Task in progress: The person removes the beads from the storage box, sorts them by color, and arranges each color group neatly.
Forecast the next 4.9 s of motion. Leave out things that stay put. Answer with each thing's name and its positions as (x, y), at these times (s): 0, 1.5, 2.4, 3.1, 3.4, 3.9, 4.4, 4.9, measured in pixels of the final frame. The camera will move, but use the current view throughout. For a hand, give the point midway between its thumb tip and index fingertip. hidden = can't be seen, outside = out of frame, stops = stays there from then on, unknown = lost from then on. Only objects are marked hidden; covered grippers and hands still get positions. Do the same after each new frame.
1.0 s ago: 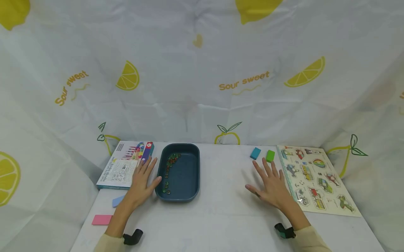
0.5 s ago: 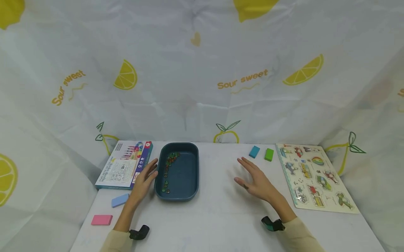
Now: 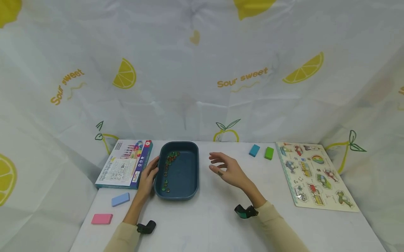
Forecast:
green glass bead: hidden hidden hidden (208, 164) (216, 168) stops
right hand: (213, 161) (173, 181) (172, 185) (212, 165) (221, 167) (220, 168) (188, 154) (170, 173)

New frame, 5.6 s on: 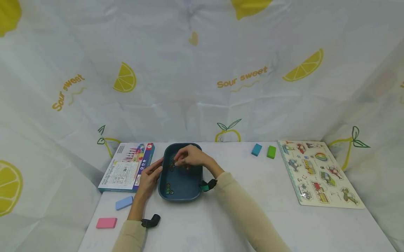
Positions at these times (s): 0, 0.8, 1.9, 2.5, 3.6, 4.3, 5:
red glass bead: (174, 164) (219, 175) hidden (218, 175) stops
right hand: (180, 164) (224, 176) (178, 161) (174, 172) (229, 177) (226, 172) (177, 165)

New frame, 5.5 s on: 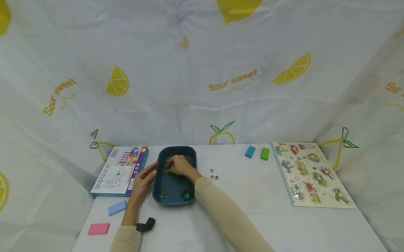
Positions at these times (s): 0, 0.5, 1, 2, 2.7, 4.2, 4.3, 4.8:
green glass bead: hidden (198, 156) (217, 171) stops
right hand: (171, 170) (202, 158) (222, 172) (171, 166) (172, 173) (216, 167) (205, 162) (171, 166)

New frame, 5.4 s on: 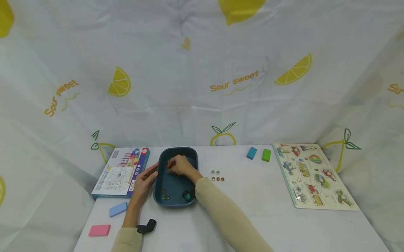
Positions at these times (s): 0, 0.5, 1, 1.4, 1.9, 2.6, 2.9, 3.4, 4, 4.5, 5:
green glass bead: hidden (189, 158) (224, 171) stops
red glass bead: hidden hidden hidden hidden hidden hidden hidden (192, 153) (228, 179) stops
right hand: (172, 171) (193, 160) (228, 173) (227, 173) (190, 155) (175, 167) (174, 166) (196, 155) (233, 181) (231, 180) (190, 158)

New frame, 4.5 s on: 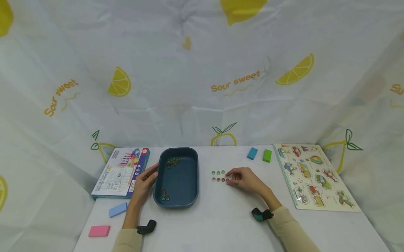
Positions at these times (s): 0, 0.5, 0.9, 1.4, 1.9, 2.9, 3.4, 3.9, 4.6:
red glass bead: hidden hidden hidden hidden (214, 170) (231, 181) stops
right hand: (231, 180) (190, 159) (173, 165) (173, 165) (218, 171) (224, 169) (176, 162) (176, 163) (235, 177)

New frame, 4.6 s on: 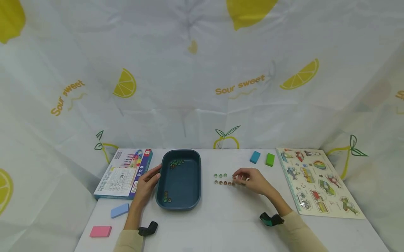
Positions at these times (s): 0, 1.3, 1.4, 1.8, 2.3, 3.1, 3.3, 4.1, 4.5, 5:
red glass bead: hidden hidden hidden hidden hidden (227, 173) (241, 181) stops
right hand: (237, 180) (183, 158) (178, 162) (175, 170) (174, 171) (231, 175) (245, 182) (236, 170) (186, 161) (178, 167)

